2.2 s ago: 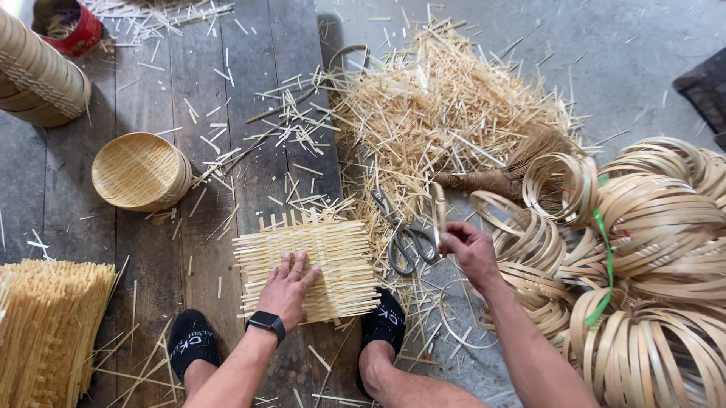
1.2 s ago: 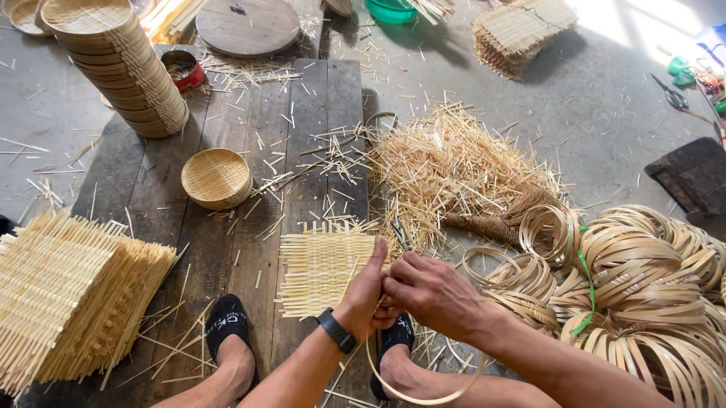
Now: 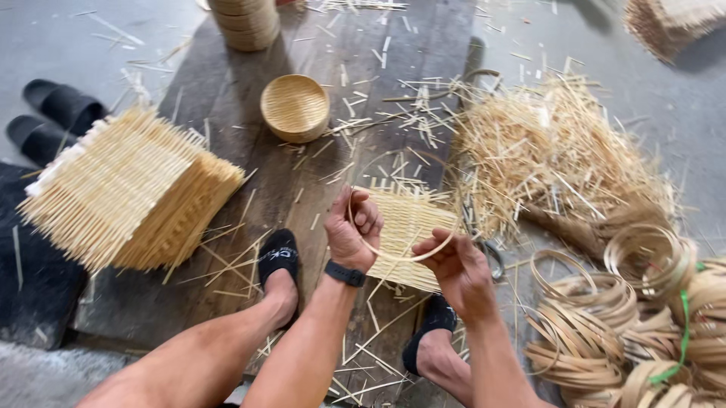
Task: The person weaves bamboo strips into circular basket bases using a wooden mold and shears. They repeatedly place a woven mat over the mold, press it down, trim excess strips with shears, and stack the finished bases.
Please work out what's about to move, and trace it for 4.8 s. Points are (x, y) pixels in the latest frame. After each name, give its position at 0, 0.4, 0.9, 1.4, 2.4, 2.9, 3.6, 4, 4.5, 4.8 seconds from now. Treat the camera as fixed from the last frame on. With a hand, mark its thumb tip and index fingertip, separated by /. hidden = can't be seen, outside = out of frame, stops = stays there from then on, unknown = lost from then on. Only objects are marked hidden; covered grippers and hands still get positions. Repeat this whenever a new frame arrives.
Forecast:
woven bamboo mat: (406, 236) (406, 236) (406, 236) (406, 236) (406, 236) (406, 236) (406, 236) (406, 236) (385, 218) (397, 206)
bamboo ring: (403, 221) (413, 254) (384, 233) (375, 223) (379, 235) (376, 238) (377, 240) (376, 241) (383, 238) (386, 229)
left hand: (345, 185)/(364, 197) (387, 207)/(378, 224) (354, 199)/(361, 201) (367, 218)/(374, 224) (349, 226)/(346, 216) (345, 232)/(343, 216) (345, 234)/(340, 227) (346, 229)/(341, 227) (369, 212)/(367, 204) (382, 204)/(383, 200)
right hand: (471, 241)/(440, 238) (469, 224)/(468, 247) (395, 260)/(393, 253) (425, 249)/(419, 253) (412, 242)/(419, 243) (411, 238)/(412, 236) (410, 239)/(412, 238) (409, 242)/(412, 239) (379, 258)/(385, 219) (364, 260)/(372, 217)

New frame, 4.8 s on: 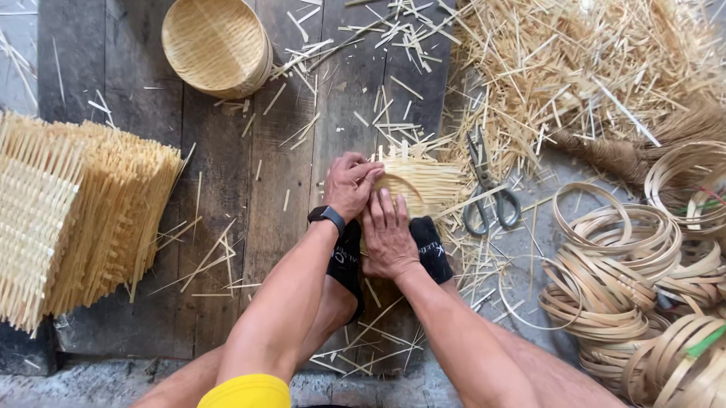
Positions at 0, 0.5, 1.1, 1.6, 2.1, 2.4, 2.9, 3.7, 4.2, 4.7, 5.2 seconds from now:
woven bamboo mat: (395, 195) (394, 197) (382, 214) (382, 220) (425, 207) (426, 195) (423, 176) (409, 172) (414, 176) (416, 190) (381, 197)
bamboo ring: (386, 210) (385, 214) (381, 215) (380, 220) (391, 219) (403, 225) (401, 202) (399, 207) (406, 208) (406, 217) (405, 217)
round wooden mold: hidden hidden hidden hidden (392, 214) (406, 223) (403, 201) (401, 207) (409, 208) (410, 217) (409, 217)
metal shears: (485, 187) (485, 187) (485, 187) (485, 187) (485, 187) (472, 207) (479, 253) (463, 232) (447, 216) (450, 216) (454, 215)
left hand: (376, 177)/(377, 171) (379, 180)/(377, 173) (373, 176)/(370, 182) (377, 190)/(364, 184) (378, 256)/(397, 239) (396, 255)/(411, 201) (418, 222)/(412, 181) (425, 219)/(381, 184) (425, 230)/(395, 180) (416, 247)/(413, 192) (422, 236)/(400, 191)
right hand: (364, 251)/(365, 201) (361, 251)/(363, 205) (386, 176)/(387, 178) (449, 157)/(427, 162) (516, 241)/(515, 237) (476, 237)/(494, 217) (470, 264)/(487, 265) (460, 243)/(481, 236) (463, 228)/(479, 221) (474, 221)/(478, 214) (474, 216)/(481, 219)

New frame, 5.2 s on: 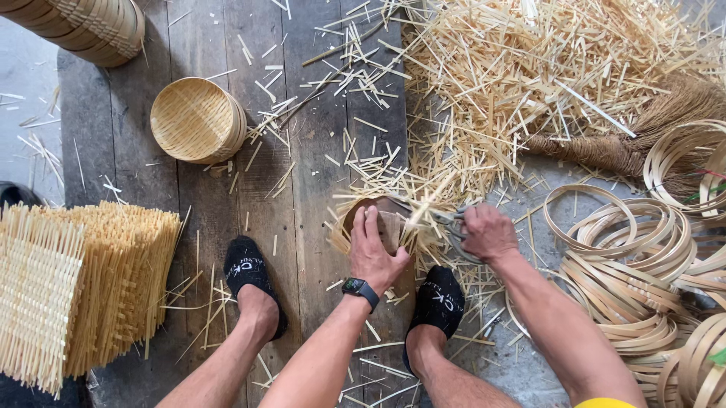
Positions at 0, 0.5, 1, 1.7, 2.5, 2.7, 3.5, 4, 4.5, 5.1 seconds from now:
woven bamboo mat: (352, 215) (351, 210) (360, 209) (372, 210) (353, 215) (354, 217) hidden hidden hidden hidden
bamboo ring: (379, 231) (380, 233) (376, 240) (369, 239) (371, 240) (373, 243) (372, 249) (378, 243) (378, 243) (386, 255)
round wooden mold: (382, 231) (383, 232) (382, 242) (375, 239) (374, 240) (375, 243) (375, 250) (378, 244) (378, 244) (384, 258)
metal shears: (445, 219) (444, 217) (441, 217) (434, 216) (439, 221) (424, 222) (453, 229) (494, 260) (509, 148) (471, 196)
left hand: (400, 248)/(370, 207) (389, 257)/(368, 206) (373, 266)/(391, 225) (393, 257)/(364, 213) (388, 270)/(386, 223) (384, 275)/(394, 232) (370, 275)/(397, 251) (356, 217)/(339, 205) (363, 166)/(362, 164) (388, 218)/(383, 213)
right hand: (464, 217)/(473, 220) (463, 218)/(472, 217) (454, 219)/(467, 218) (440, 233)/(458, 211) (450, 226)/(461, 216) (452, 223)/(454, 215) (461, 227)/(470, 227) (494, 280)/(495, 268) (499, 166)/(527, 177) (413, 239)/(413, 239)

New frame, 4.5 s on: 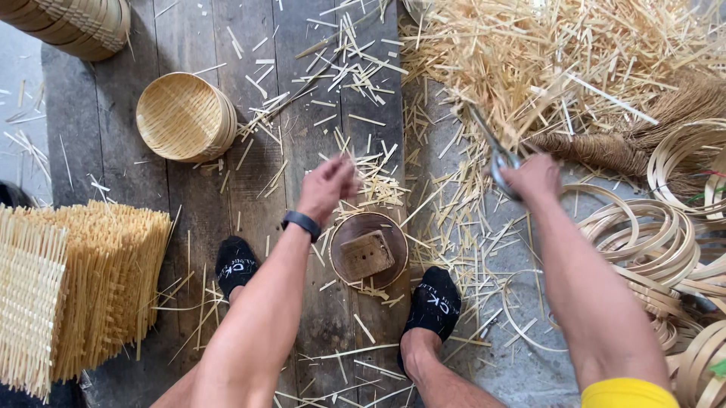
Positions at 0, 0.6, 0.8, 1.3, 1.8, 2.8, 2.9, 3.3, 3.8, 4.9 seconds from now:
woven bamboo mat: hidden hidden hidden hidden hidden (377, 242) (379, 240) (331, 246) (342, 251) (158, 126)
bamboo ring: (369, 250) (374, 263) (373, 261) (372, 269) (363, 259) (377, 249) (379, 247) (331, 245) (342, 250) (158, 127)
round wooden mold: (369, 252) (373, 266) (372, 265) (372, 270) (362, 256) (390, 268) (392, 265) (456, 239) (464, 243) (465, 248)
metal shears: (498, 156) (458, 202) stops
left hand: (349, 173)/(349, 170) (377, 225)/(372, 220) (376, 226)/(371, 220) (340, 259)/(337, 255) (334, 265)/(341, 263) (366, 255)/(365, 237) (366, 251)/(366, 235) (284, 250)/(296, 240) (315, 290)/(341, 264) (184, 173)/(190, 160)
right hand: (490, 172)/(520, 183) (402, 247)/(402, 246) (402, 245)/(405, 247) (404, 265)/(404, 264) (399, 269)/(395, 270) (376, 272)/(400, 250) (378, 274)/(403, 248) (442, 250)/(482, 224) (453, 254)/(492, 223) (453, 266)/(492, 228)

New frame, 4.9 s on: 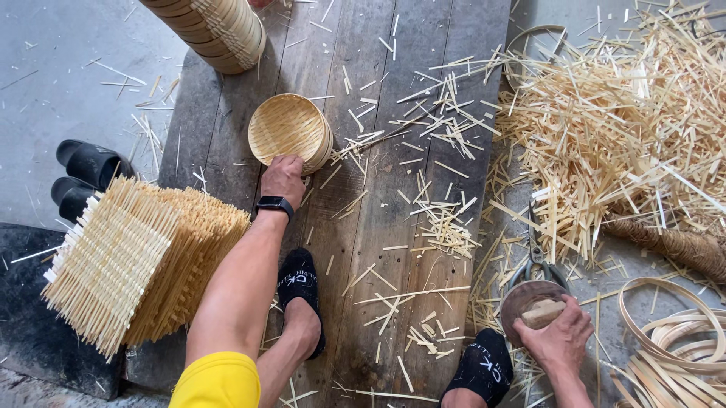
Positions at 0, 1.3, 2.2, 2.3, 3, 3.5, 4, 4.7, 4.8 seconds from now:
round wooden mold: (535, 311) (427, 278) hidden hidden hidden hidden hidden hidden hidden
woven bamboo mat: (108, 266) (101, 266) (423, 285) (424, 284) (416, 285) (419, 282) (429, 277) (451, 294) (451, 294)
bamboo ring: (674, 323) (674, 323) (674, 323) (674, 323) (674, 323) (674, 323) (674, 323) (597, 303) (578, 310)
bamboo ring: hidden hidden hidden hidden hidden hidden hidden (577, 292) (560, 297)
left hand: (294, 173)/(302, 163) (172, 230)/(167, 202) (408, 352)/(420, 333) (398, 318)/(392, 288) (373, 279)/(367, 264) (399, 317)/(424, 284) (412, 320)/(437, 279) (528, 334)/(516, 298) (570, 351)/(567, 331)
right hand: (517, 326)/(567, 298) (459, 314)/(451, 320) (461, 301)/(461, 287) (459, 301)/(460, 287) (454, 299)/(462, 287) (454, 296)/(462, 285) (608, 314)/(629, 306) (582, 357)/(582, 348) (572, 370)/(573, 361)

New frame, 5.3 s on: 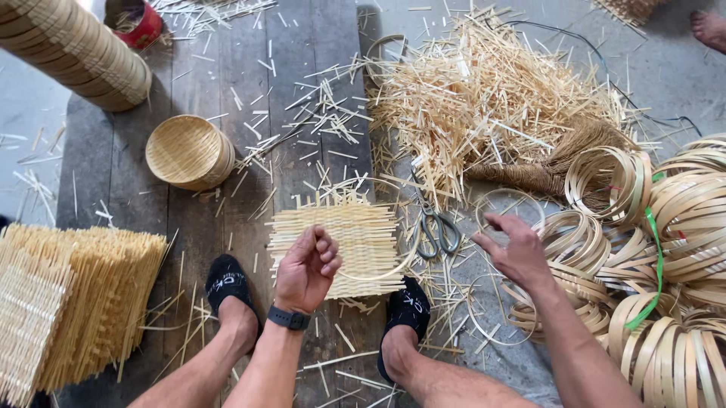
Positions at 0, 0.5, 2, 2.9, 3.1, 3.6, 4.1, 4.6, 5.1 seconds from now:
bamboo ring: (369, 232) (369, 285) (344, 216) (345, 230) (346, 239) (355, 240) (350, 240) stops
bamboo ring: (509, 221) (512, 205) stops
left hand: (306, 229)/(320, 231) (351, 229)/(371, 235) (260, 205)/(287, 211) (300, 212)/(301, 212) (310, 236)/(306, 237) (319, 239)/(311, 234) (317, 235)/(310, 230) (316, 244)/(309, 239) (316, 247)/(310, 241)
right hand: (475, 234)/(485, 213) (420, 264)/(403, 241) (422, 184)/(398, 205) (385, 222)/(388, 214) (381, 230)/(384, 223) (388, 229)/(389, 220) (390, 221)/(389, 217) (384, 233)/(386, 225) (384, 234)/(387, 225)

